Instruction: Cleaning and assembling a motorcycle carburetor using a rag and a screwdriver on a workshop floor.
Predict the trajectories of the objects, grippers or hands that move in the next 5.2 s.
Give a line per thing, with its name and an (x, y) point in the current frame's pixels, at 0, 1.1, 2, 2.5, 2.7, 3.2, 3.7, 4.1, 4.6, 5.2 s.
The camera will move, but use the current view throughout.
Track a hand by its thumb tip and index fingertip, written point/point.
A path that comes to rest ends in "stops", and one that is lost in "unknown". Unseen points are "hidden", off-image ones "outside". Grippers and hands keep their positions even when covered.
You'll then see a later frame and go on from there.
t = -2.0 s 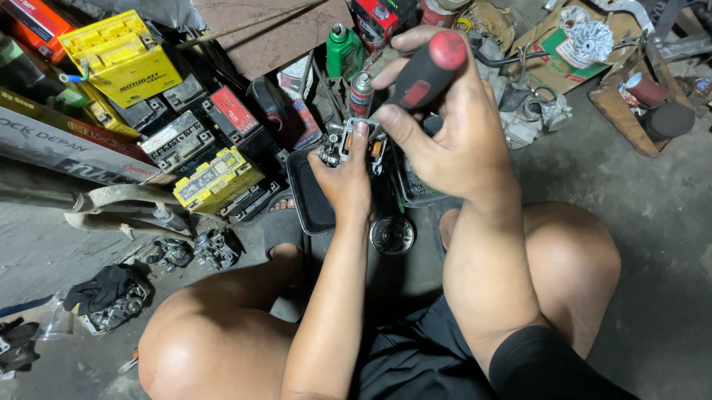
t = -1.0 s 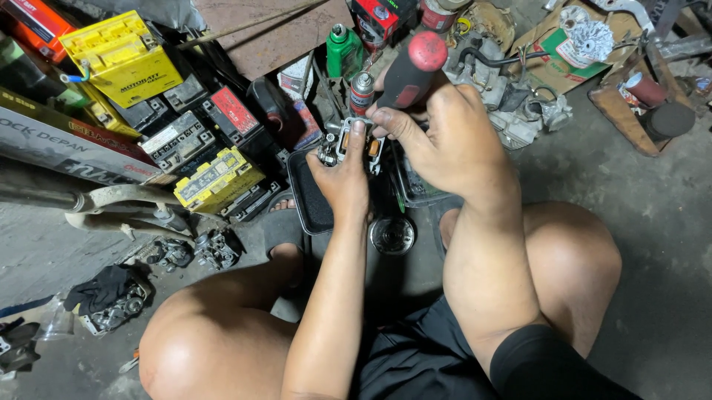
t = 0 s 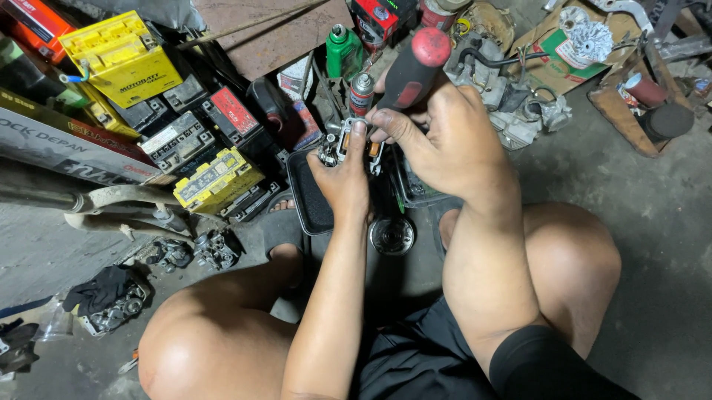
red and black screwdriver: (403, 86) (407, 86) (409, 86) (405, 87) (402, 87) (415, 93) (402, 93) (414, 83) (398, 86) (406, 85)
right hand: (377, 119)/(377, 94) (378, 117)/(384, 93) (383, 118)/(390, 93) (379, 120)/(383, 100) (373, 121)/(383, 101) (420, 97)/(410, 35) (383, 126)/(395, 58) (369, 114)/(406, 48) (372, 123)/(405, 49) (368, 116)/(390, 67)

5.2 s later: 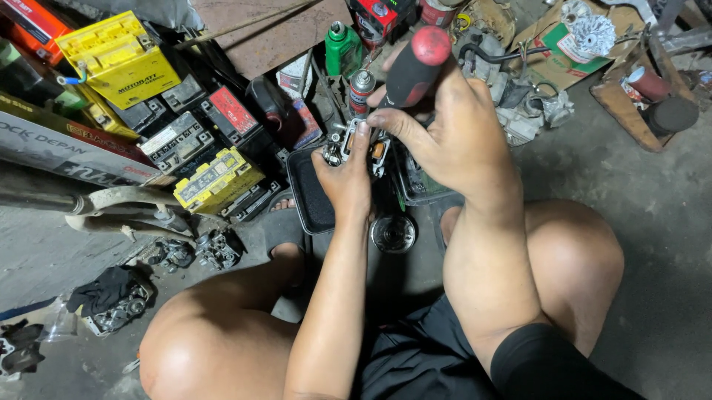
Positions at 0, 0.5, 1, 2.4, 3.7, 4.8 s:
red and black screwdriver: (406, 84) (407, 85) (402, 87) (391, 92) (413, 83) (400, 80)
right hand: (368, 116)/(390, 66) (375, 116)/(398, 79) (368, 118)/(389, 82) (355, 131)/(402, 66) (365, 130)/(395, 82) (383, 120)/(383, 82)

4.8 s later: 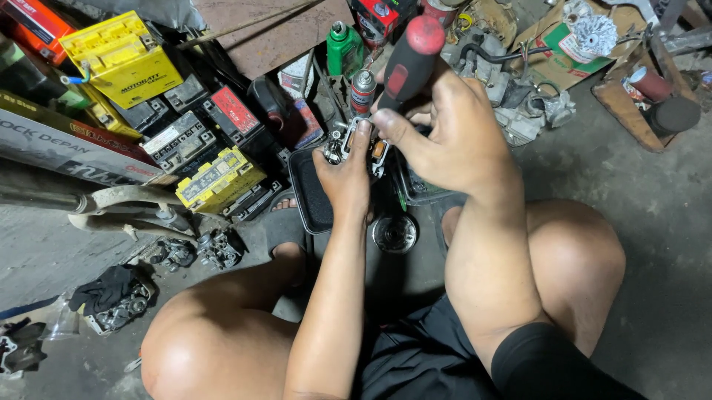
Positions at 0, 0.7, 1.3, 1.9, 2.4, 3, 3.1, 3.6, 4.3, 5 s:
red and black screwdriver: (402, 80) (408, 84) (397, 112) (403, 91) (398, 96) (389, 97) (392, 91) (401, 90) (409, 97) (402, 92)
right hand: (385, 119)/(385, 82) (373, 129)/(385, 96) (360, 149)/(402, 106) (385, 122)/(385, 103) (375, 130)/(387, 109) (383, 132)/(382, 107) (385, 127)/(388, 112) (376, 132)/(382, 104) (371, 143)/(389, 103) (371, 136)/(383, 95)

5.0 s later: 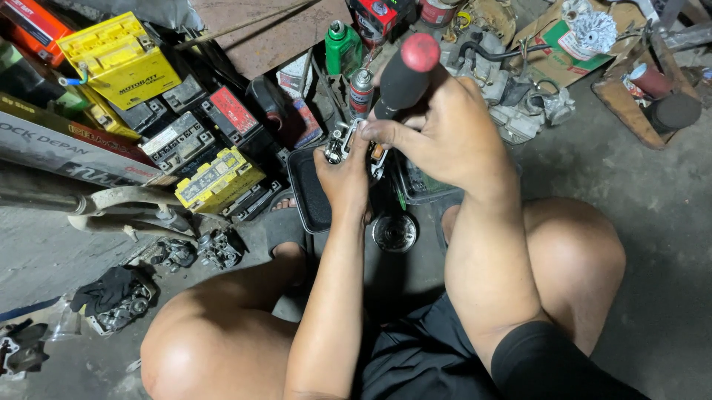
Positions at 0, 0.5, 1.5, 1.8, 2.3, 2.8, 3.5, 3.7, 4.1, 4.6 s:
red and black screwdriver: (398, 89) (399, 94) (389, 91) (395, 88) (400, 88) (405, 77) (400, 83) (395, 83) (400, 73) (399, 74)
left hand: (365, 133)/(345, 145) (366, 133)/(345, 143) (364, 134)/(343, 143) (360, 129)/(346, 143) (361, 133)/(336, 145) (365, 128)/(334, 140) (363, 132)/(326, 146) (362, 134)/(335, 145) (362, 129)/(329, 143) (361, 129)/(333, 136)
right hand: (367, 133)/(380, 92) (363, 132)/(401, 91) (374, 128)/(381, 74) (371, 128)/(386, 107) (367, 127)/(378, 96) (381, 113)/(375, 98) (365, 127)/(389, 107) (363, 122)/(381, 105) (377, 115)/(374, 89) (383, 110)/(372, 94)

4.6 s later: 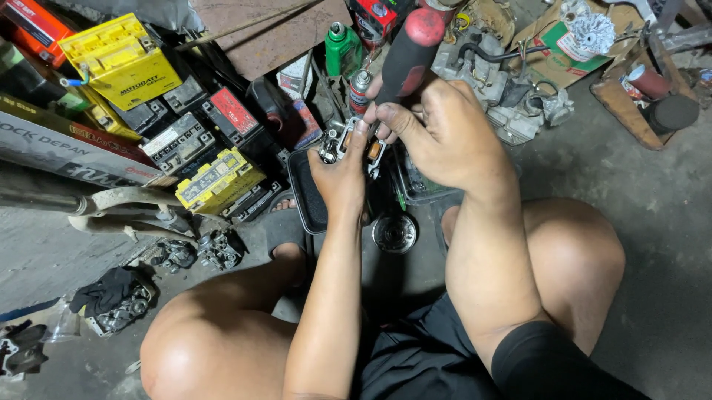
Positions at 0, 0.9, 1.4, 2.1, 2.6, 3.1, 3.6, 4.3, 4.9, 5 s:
red and black screwdriver: (399, 76) (393, 80) (391, 79) (376, 86) (410, 83) (426, 60) (384, 87) (392, 83) (403, 59) (398, 63)
metal carburetor with orange floats: (352, 146) (352, 147) (347, 145) (341, 146) (330, 144) (326, 144) (320, 142) stops
left hand: (362, 130)/(334, 136) (363, 130)/(333, 139) (335, 129)/(338, 144) (323, 135)/(329, 148) (307, 142)/(307, 139) (298, 149)/(308, 140) (293, 145)/(300, 138) (293, 150)/(298, 136) (276, 166)/(283, 118) (278, 164)/(288, 120)
right hand: (384, 111)/(373, 95) (374, 118)/(371, 98) (368, 119)/(375, 102) (354, 123)/(359, 113) (374, 103)/(368, 83) (387, 82)/(388, 57) (357, 132)/(345, 110) (368, 121)/(353, 97) (399, 78)/(370, 70) (396, 79)/(366, 70)

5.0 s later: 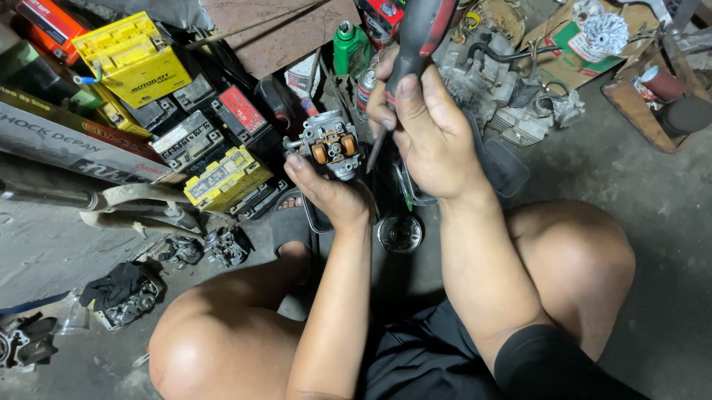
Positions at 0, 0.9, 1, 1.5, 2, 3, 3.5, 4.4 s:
red and black screwdriver: (408, 64) (335, 93) (331, 86) (376, 85) (425, 79) (401, 93) (390, 101) (387, 106)
metal carburetor with orange floats: (329, 146) (305, 142) (305, 138) (332, 130) (351, 133) (342, 138) stops
left hand: (288, 163)/(298, 120) (266, 171)/(315, 167) (268, 160)/(309, 166) (296, 146)/(332, 152) (309, 145)/(339, 120) (299, 143)/(315, 141) (296, 143)/(316, 139) (294, 148)/(313, 140)
right hand: (407, 80)/(376, 70) (334, 133)/(307, 122) (330, 123)/(303, 117) (374, 110)/(345, 102) (419, 100)/(389, 87) (398, 110)/(380, 96) (362, 150)/(372, 104) (364, 155)/(367, 114)

